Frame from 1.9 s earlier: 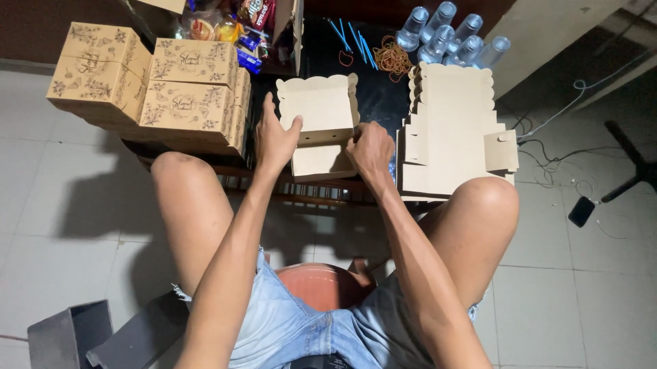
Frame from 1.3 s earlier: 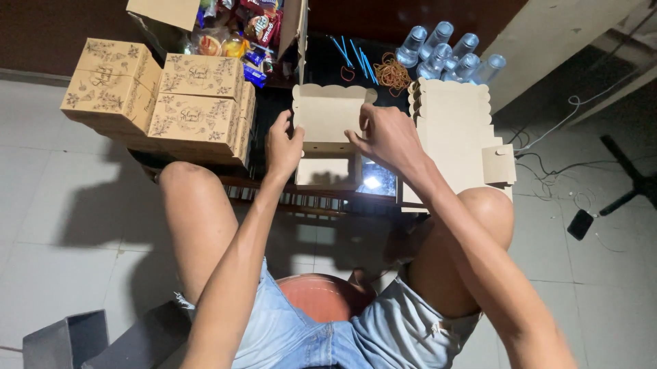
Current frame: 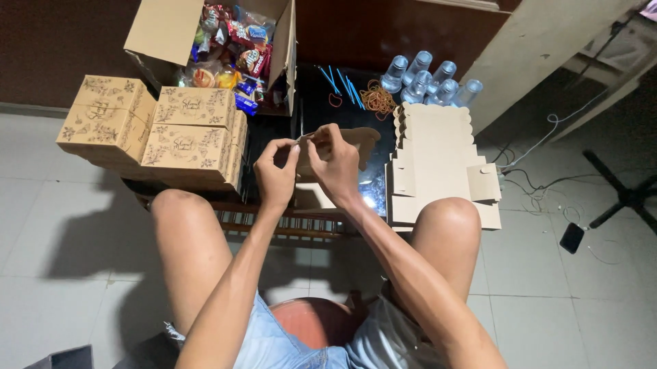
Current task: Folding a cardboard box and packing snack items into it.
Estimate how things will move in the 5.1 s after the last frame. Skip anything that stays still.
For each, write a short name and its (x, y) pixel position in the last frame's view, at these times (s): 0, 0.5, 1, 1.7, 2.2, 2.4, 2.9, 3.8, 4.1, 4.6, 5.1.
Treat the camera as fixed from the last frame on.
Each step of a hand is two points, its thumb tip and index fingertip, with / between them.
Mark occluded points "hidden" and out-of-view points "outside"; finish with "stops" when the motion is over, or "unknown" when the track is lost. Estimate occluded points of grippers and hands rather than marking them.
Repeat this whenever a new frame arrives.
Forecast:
right hand: (309, 145)/(314, 137) (297, 147)/(296, 141) (298, 149)/(298, 143) (298, 146)/(299, 140) (298, 144)/(299, 137) (299, 144)/(299, 139) (300, 141)/(301, 136) (304, 142)/(301, 139) (301, 139)/(301, 140) (302, 142)/(302, 146) (291, 143)/(302, 144)

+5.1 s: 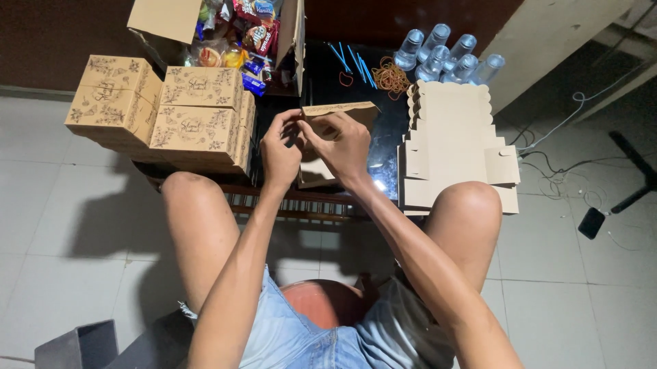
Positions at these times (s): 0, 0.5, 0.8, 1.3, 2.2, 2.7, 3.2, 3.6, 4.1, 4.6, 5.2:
scalloped cardboard snack box: (334, 144) (315, 138) (313, 135) (301, 147) stops
left hand: (305, 134)/(301, 112) (282, 124)/(277, 106) (288, 124)/(271, 101) (314, 128)/(302, 132) (297, 119)/(301, 124) (306, 124)/(303, 121) (306, 124)/(306, 118) (310, 125)/(308, 119) (312, 128)/(311, 123) (302, 121)/(306, 118) (302, 123)/(303, 122)
right hand: (301, 124)/(311, 125) (350, 122)/(357, 106) (349, 117)/(349, 115) (310, 139)/(313, 140) (316, 131)/(316, 127) (314, 123)/(319, 103) (310, 123)/(316, 99) (312, 123)/(318, 101) (314, 124)/(318, 103) (310, 125)/(313, 108) (307, 129)/(307, 117)

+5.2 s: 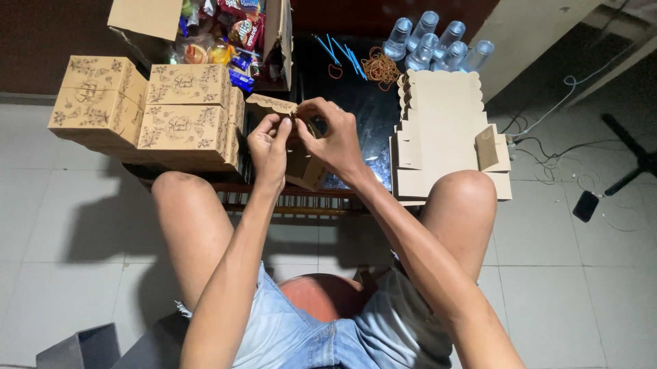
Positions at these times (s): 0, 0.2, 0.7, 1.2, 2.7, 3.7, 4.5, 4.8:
scalloped cardboard snack box: (295, 142) (294, 143) (294, 144) (293, 145) (304, 146) (319, 137) (313, 146) (312, 155)
left hand: (290, 117)/(291, 116) (286, 117)/(290, 118) (292, 118)/(294, 119) (291, 119)/(295, 114) (312, 134)/(313, 129) (322, 182)/(332, 176) (303, 147)/(307, 134) (299, 152)/(302, 144)
right hand: (295, 123)/(294, 111) (297, 123)/(291, 118) (297, 118)/(296, 119) (294, 121)/(294, 118) (326, 118)/(318, 101) (339, 105)/(335, 112) (318, 143)/(315, 130) (311, 150)/(307, 142)

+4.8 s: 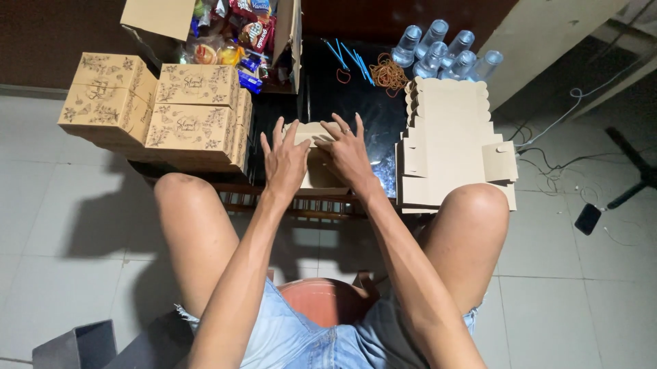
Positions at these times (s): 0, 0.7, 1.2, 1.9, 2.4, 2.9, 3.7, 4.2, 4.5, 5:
scalloped cardboard snack box: (318, 157) (316, 157) (326, 142) (333, 124) (334, 127) (331, 129) (328, 126) (329, 131) (330, 132) (332, 135)
clear plastic water cup: (431, 59) (431, 59) (431, 59) (431, 59) (431, 59) (427, 54) (348, 105) (331, 122) (340, 136) (343, 143)
left hand: (307, 154)/(309, 146) (299, 151)/(298, 147) (305, 141)/(300, 122) (322, 110)/(320, 93) (324, 128)/(320, 115) (321, 127)/(317, 115) (323, 97)/(340, 110) (337, 123)/(323, 103) (344, 142)/(333, 117) (345, 152)/(336, 128)
right hand: (317, 152)/(314, 144) (337, 151)/(331, 143) (351, 150)/(345, 130) (446, 62)/(458, 47) (430, 69)/(430, 30) (431, 63)/(440, 35) (344, 129)/(345, 106) (350, 141)/(346, 107) (355, 140)/(370, 140) (357, 148)/(370, 152)

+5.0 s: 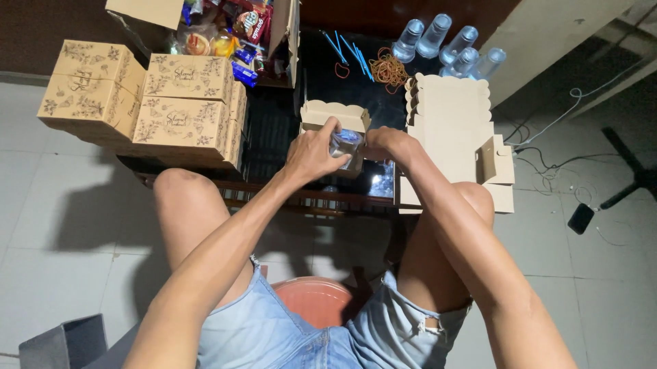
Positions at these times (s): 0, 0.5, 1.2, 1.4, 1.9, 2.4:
left hand: (348, 159)/(339, 133) (352, 161)/(340, 137) (339, 143)/(334, 139) (338, 141)/(332, 140) (342, 157)/(330, 162) (337, 143)/(323, 145)
right hand: (360, 152)/(372, 156) (357, 151)/(360, 160) (358, 153)/(356, 154) (355, 155)/(358, 157) (347, 152)/(358, 158) (359, 143)/(371, 144)

